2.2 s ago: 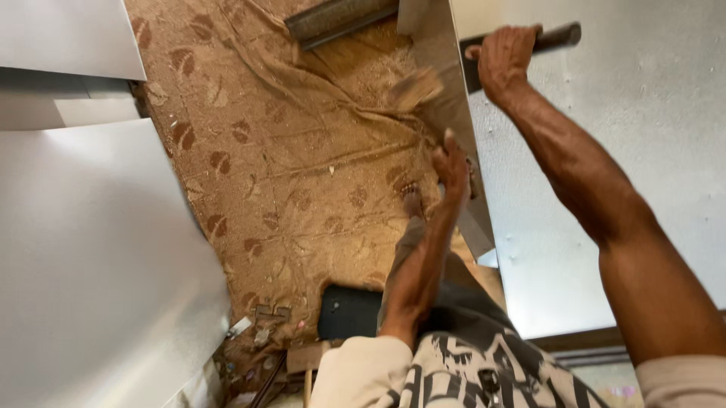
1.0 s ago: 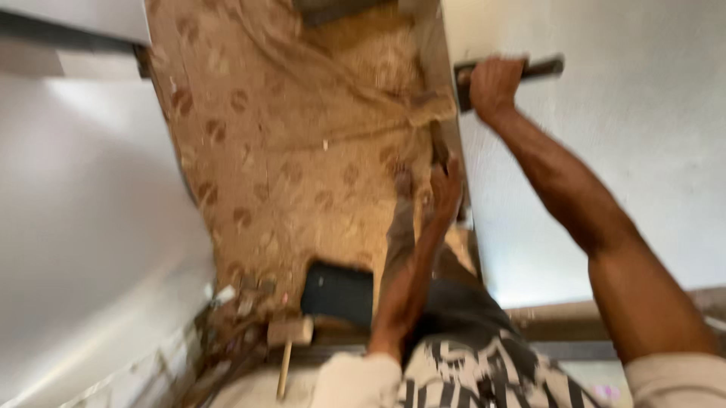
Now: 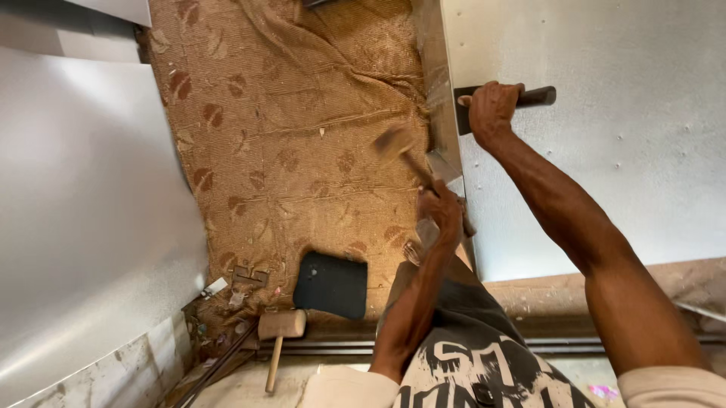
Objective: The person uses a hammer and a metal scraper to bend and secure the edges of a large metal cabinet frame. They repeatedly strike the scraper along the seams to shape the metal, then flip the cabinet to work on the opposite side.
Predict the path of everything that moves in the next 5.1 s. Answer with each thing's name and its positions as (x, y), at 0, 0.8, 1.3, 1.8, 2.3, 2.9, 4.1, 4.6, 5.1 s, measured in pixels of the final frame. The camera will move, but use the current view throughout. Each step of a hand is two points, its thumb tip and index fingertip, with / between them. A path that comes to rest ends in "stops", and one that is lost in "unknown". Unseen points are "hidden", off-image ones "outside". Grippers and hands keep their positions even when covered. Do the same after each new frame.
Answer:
wooden mallet with dark handle: hidden (427, 179) (416, 209) (431, 236) (447, 227) (427, 246) (432, 290) (465, 308) (519, 301)
dark metal scraper: (497, 103) (504, 141) (506, 160) (507, 172) (510, 176) (511, 188) (507, 248) (517, 224) (504, 209)
right hand: (464, 105)/(496, 108) (473, 138)/(501, 138) (475, 156)/(505, 160) (479, 169)/(508, 169) (480, 173)/(505, 177) (485, 180)/(511, 182) (475, 243)/(496, 250) (501, 249)/(523, 233) (495, 247)/(508, 216)

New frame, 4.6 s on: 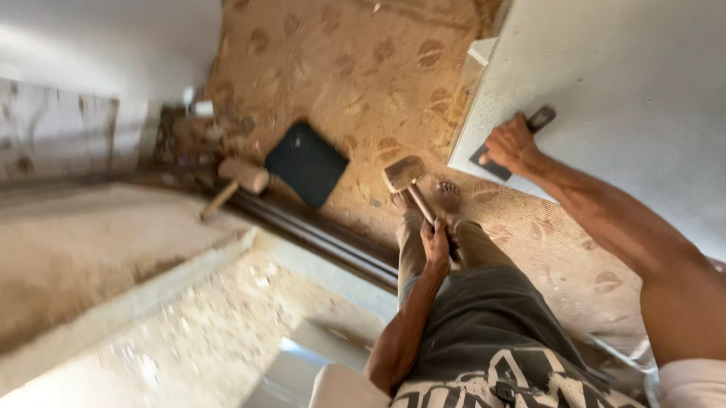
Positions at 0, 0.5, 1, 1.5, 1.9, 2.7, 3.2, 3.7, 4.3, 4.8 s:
wooden mallet with dark handle: (416, 195) (468, 212) (468, 201) (491, 224) (521, 236) (590, 255) (638, 273) (700, 288) outside outside
dark metal scraper: (509, 145) (506, 125) (500, 124) (512, 136) (543, 149) (614, 174) (655, 182) (705, 191) outside outside
left hand: (442, 216)/(444, 225) (488, 215)/(505, 222) (492, 202)/(510, 205) (519, 214)/(537, 216) (549, 224)/(568, 227) (622, 249)/(646, 254) (667, 272)/(692, 277) outside outside outside
right hand: (480, 165)/(509, 155) (476, 161)/(506, 137) (466, 160)/(490, 128) (478, 174)/(496, 128) (511, 188)/(534, 146) (573, 214)/(606, 174) (617, 219)/(647, 183) (674, 229)/(691, 188) outside (724, 248)/outside

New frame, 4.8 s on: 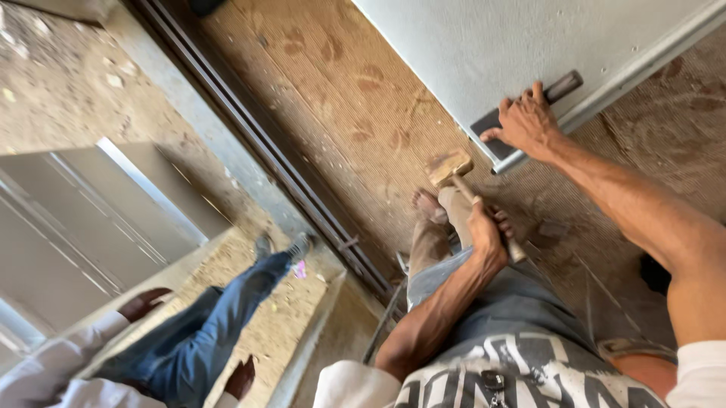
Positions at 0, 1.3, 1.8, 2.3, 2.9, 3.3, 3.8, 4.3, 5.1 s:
wooden mallet with dark handle: (463, 188) (473, 29) (474, 61) (477, 74) (480, 87) (480, 83) (477, 76) (466, 60) (444, 26)
dark metal scraper: (522, 113) (429, 112) (449, 134) (452, 134) (453, 133) (451, 131) (446, 133) (437, 124) (422, 102)
left hand: (480, 196)/(495, 207) (424, 20)/(472, 7) (435, 45)/(472, 50) (436, 57)/(462, 67) (440, 66)/(469, 73) (440, 58)/(471, 71) (440, 54)/(470, 67) (428, 39)/(455, 51) (405, 5)/(433, 12)
right hand: (482, 139)/(515, 110) (442, 115)/(435, 121) (474, 127)/(469, 138) (476, 126)/(474, 129) (479, 126)/(478, 127) (480, 123)/(474, 127) (478, 125)/(470, 129) (469, 113)/(461, 119) (451, 93)/(448, 99)

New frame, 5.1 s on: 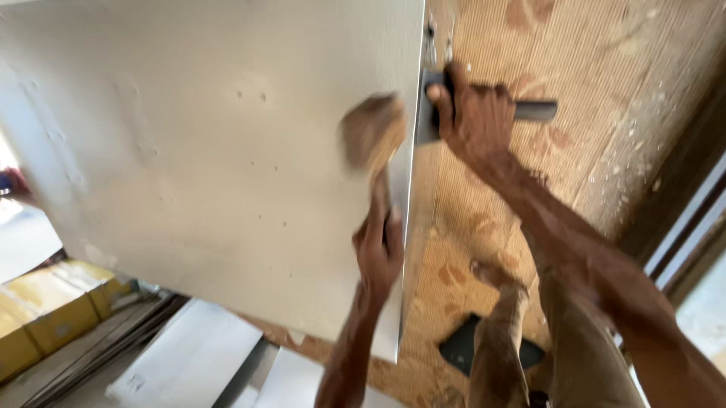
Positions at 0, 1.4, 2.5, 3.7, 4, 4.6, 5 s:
wooden mallet with dark handle: (378, 162) (379, 234) (399, 278) (393, 368) (390, 352) (385, 358) (372, 339)
dark metal scraper: (474, 109) (469, 190) (460, 255) (447, 316) (444, 322) (442, 328) (475, 228)
left hand: (392, 214)/(374, 185) (392, 283)/(377, 260) (404, 327)/(401, 305) (394, 392)/(388, 377) (401, 377)/(394, 359) (399, 391)/(389, 375) (392, 373)/(370, 353)
right hand: (436, 87)/(448, 82) (440, 174)/(452, 167) (430, 240)/(443, 228) (418, 304)/(431, 296) (423, 313)/(432, 302) (421, 315)/(433, 305) (464, 224)/(475, 195)

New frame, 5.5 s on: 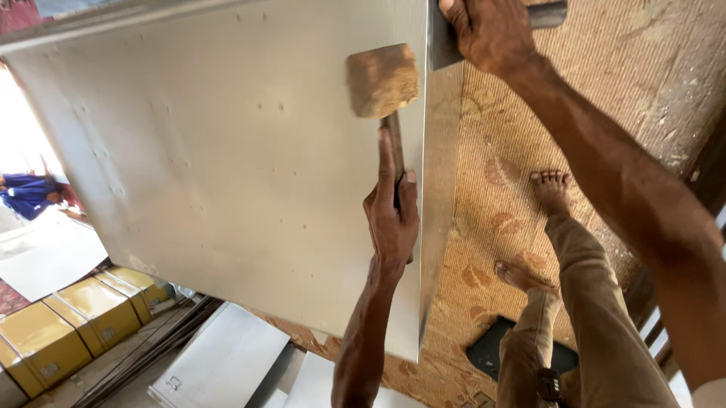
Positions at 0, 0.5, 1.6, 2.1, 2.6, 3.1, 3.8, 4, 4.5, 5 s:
wooden mallet with dark handle: (388, 113) (386, 48) (392, 93) (390, 127) (384, 168) (386, 204) (381, 256) (390, 256) (379, 285) (379, 324)
dark metal scraper: (485, 23) (481, 26) (482, 53) (480, 79) (479, 123) (473, 156) (467, 213) (469, 223) (465, 249) (464, 278)
left hand: (407, 172)/(380, 137) (406, 119)/(381, 81) (405, 143)/(390, 113) (402, 173)/(383, 142) (401, 219)/(383, 191) (397, 249)/(382, 231) (399, 292)/(380, 269) (407, 295)/(389, 270) (397, 325)/(380, 303) (398, 354)/(383, 334)
right hand: (442, 7)/outside (443, 5)/outside (443, 27)/(457, 24) (439, 59)/(446, 47) (437, 105)/(450, 99) (432, 141)/(446, 137) (434, 200)/(445, 189) (436, 208)/(445, 203) (433, 237)/(444, 227) (436, 267)/(445, 260)

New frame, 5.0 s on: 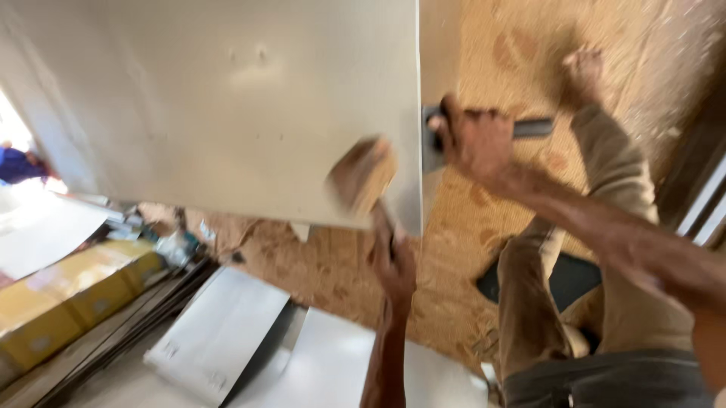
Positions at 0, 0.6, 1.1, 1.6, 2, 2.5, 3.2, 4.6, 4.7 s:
wooden mallet with dark handle: (371, 198) (399, 243) (411, 261) (407, 286) (394, 217) (389, 87) outside outside (265, 1)
dark metal scraper: (476, 133) (473, 171) (472, 200) (467, 222) (455, 240) (429, 83) outside outside outside
large sheet-metal cabinet: (216, 91) (216, 91) (216, 91) (216, 91) (216, 91) (216, 91) (280, 96) (281, 151) (286, 163)
left hand: (397, 234)/(377, 209) (419, 268)/(427, 275) (426, 296)/(405, 277) (443, 301)/(426, 291) (440, 241)/(438, 218) (459, 91)/(441, 96) outside outside outside
right hand: (439, 120)/(451, 114) (441, 158)/(449, 155) (434, 189)/(448, 186) (448, 213)/(463, 198) (423, 240)/(444, 222) outside outside (53, 359)/(98, 331) (62, 381)/(107, 350)

